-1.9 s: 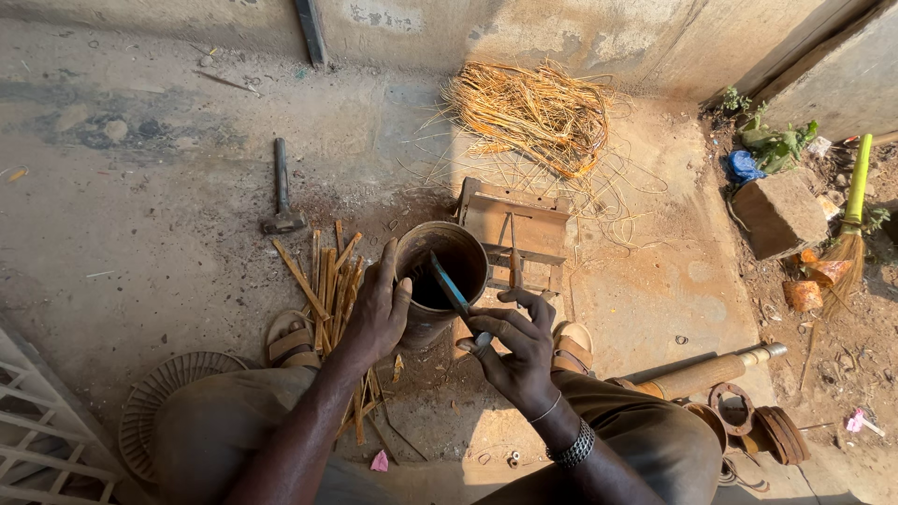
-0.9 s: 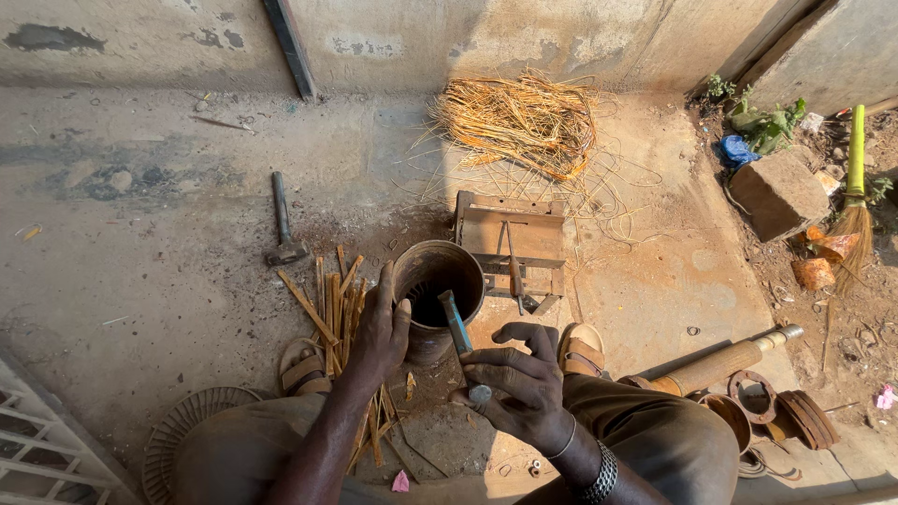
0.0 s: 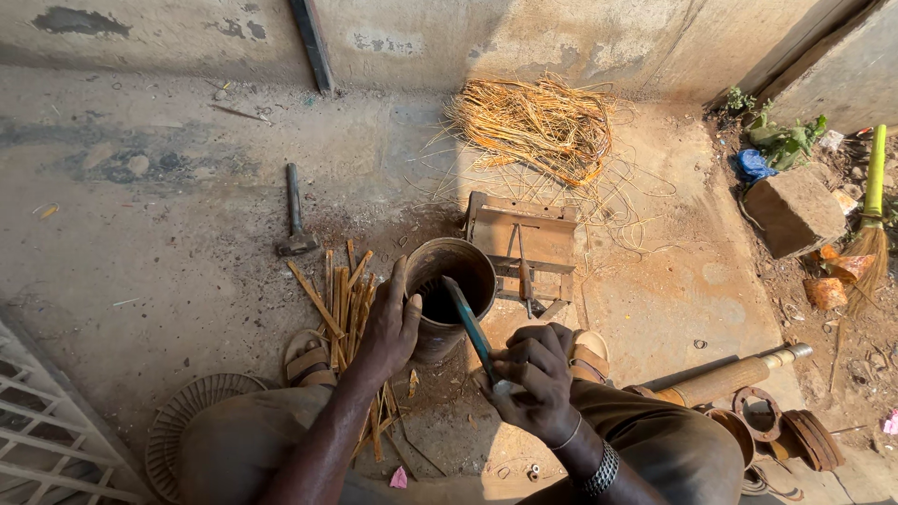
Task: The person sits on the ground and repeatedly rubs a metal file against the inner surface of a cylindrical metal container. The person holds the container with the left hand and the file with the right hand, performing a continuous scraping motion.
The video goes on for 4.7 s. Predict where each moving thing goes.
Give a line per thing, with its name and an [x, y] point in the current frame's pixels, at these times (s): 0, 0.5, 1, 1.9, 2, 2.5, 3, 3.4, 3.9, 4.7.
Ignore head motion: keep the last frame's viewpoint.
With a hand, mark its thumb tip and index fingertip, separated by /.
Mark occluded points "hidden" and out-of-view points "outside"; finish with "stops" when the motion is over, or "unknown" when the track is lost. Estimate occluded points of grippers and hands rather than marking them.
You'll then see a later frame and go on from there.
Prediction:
blue metal file: [473, 328] [478, 339] [478, 335] [482, 331] [469, 311] [478, 328] [475, 328] [473, 312] [480, 335] [476, 324]
left hand: [417, 294]/[398, 256] [425, 301]/[405, 260] stops
right hand: [477, 371]/[497, 362] [480, 385]/[492, 374] [487, 372]/[495, 365] [483, 372]/[498, 353] [484, 353]/[489, 334] [476, 364]/[486, 346] [481, 373]/[487, 362] [488, 356]/[493, 347] [480, 376]/[495, 360] [476, 365]/[485, 348]

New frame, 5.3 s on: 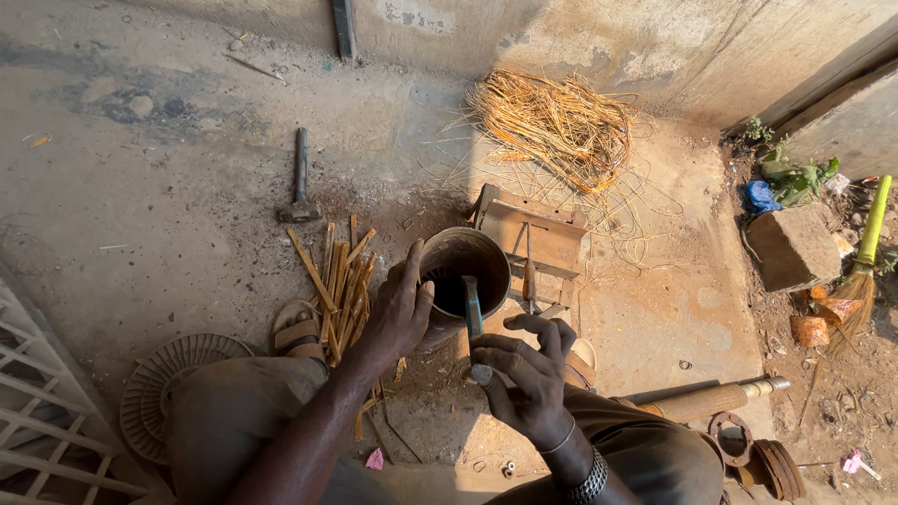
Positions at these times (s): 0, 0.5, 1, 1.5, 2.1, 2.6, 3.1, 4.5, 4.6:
blue metal file: [474, 321] [473, 317] [468, 301] [469, 300] [472, 313] [475, 309] [464, 294] [461, 299] [467, 308]
right hand: [468, 359]/[477, 344] [476, 354]/[484, 338] [481, 339]/[489, 319] [485, 337]/[492, 325] [478, 354]/[490, 335] [483, 339]/[490, 322] [481, 335]/[485, 314] [467, 353]/[471, 342] [475, 346]/[477, 330]

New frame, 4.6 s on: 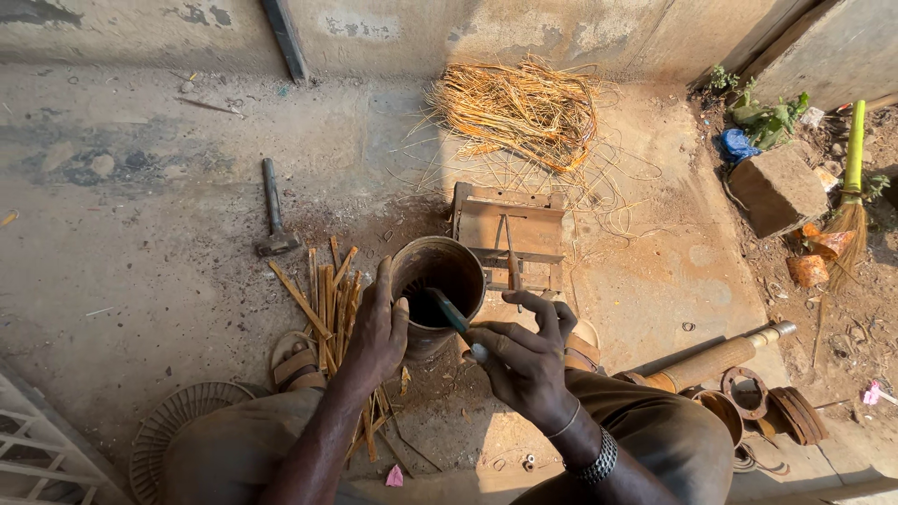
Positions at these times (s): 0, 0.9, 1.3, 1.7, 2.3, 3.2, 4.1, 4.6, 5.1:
left hand: [401, 300]/[382, 258] [406, 299]/[386, 257] [404, 299]/[383, 257] [404, 297]/[385, 255] [402, 297]/[383, 257] [407, 297]/[387, 257] [408, 300]/[388, 256] [416, 298]/[394, 256] [422, 299]/[397, 257]
right hand: [469, 355]/[468, 340] [482, 357]/[480, 346] [457, 369]/[454, 358] [462, 364]/[459, 352] [456, 383]/[451, 370] [481, 352]/[478, 338] [475, 345]/[475, 326] [481, 347]/[477, 336] [485, 342]/[489, 327]

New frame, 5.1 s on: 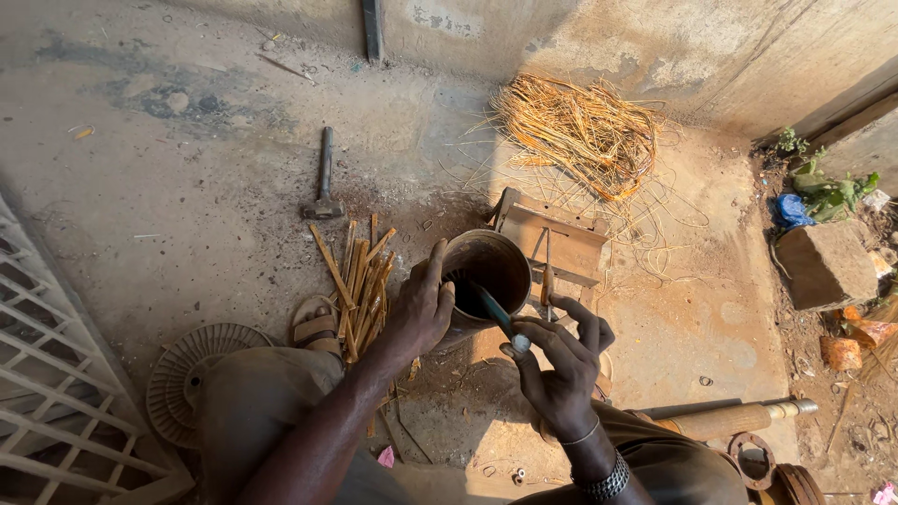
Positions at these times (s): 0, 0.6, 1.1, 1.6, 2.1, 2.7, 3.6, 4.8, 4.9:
blue metal file: [498, 311] [508, 315] [496, 300] [495, 299] [487, 310] [484, 297] [483, 296] [468, 307] [469, 312]
rusty cylindrical metal container: [478, 283] [482, 284] [482, 284] [482, 283] [482, 281] [482, 283] [480, 282] [459, 290] [462, 296]
left hand: [450, 286]/[434, 241] [453, 286]/[438, 242] [454, 285]/[439, 240] [453, 285]/[436, 240] [451, 285]/[436, 240] [453, 290]/[437, 244] [449, 288]/[436, 242] [477, 240]/[476, 233] [471, 247]/[472, 240]
right hand: [507, 338]/[514, 324] [515, 337]/[534, 331] [512, 338]/[529, 330] [509, 324]/[525, 311] [498, 348]/[507, 331] [503, 345]/[498, 331] [502, 334]/[497, 330] [475, 345]/[468, 325] [476, 353]/[470, 332]

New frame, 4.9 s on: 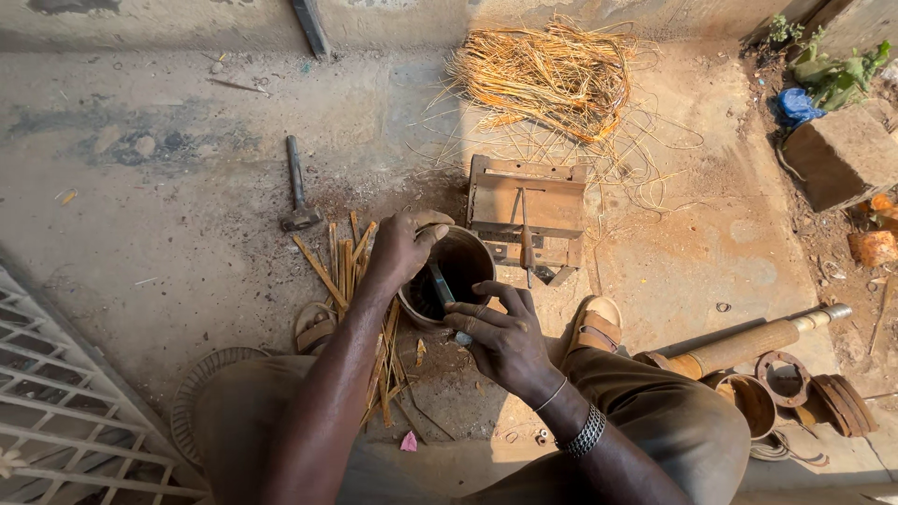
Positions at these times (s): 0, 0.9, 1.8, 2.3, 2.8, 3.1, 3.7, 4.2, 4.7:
rusty cylindrical metal container: [446, 278] [434, 264] [445, 261] stops
left hand: [445, 228]/[446, 221] [407, 257]/[385, 221] [403, 247]/[400, 223] [402, 249]/[397, 225] [403, 251]/[398, 226] [402, 255]/[398, 234] [403, 245]/[396, 219] [405, 254]/[399, 227] [407, 246]/[401, 221]
right hand: [460, 333]/[449, 314] [452, 369]/[446, 352] [449, 370]/[446, 360] [452, 364]/[445, 349] [447, 374]/[441, 363] [447, 366]/[443, 352] [459, 369]/[446, 355] [457, 364]/[448, 350] [449, 366]/[453, 357]

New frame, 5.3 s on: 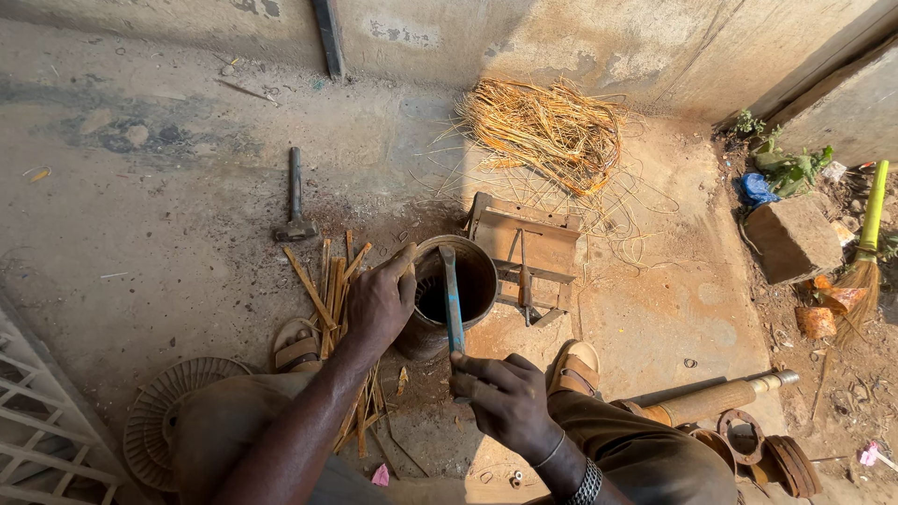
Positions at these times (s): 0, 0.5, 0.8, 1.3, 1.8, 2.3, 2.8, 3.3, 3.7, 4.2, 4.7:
blue metal file: [455, 313] [455, 338] [456, 330] [458, 339] [464, 319] [455, 312] [455, 313] [459, 327] [458, 322] [457, 314] [461, 340]
right hand: [459, 394]/[453, 386] [454, 408]/[452, 393] [468, 397]/[457, 391] [458, 388]/[460, 390] [469, 375]/[474, 362] [463, 398]/[454, 388] [470, 399]/[466, 390] [468, 404]/[467, 392] [470, 394]/[467, 385] [481, 390]/[483, 390] [460, 413]/[468, 412]

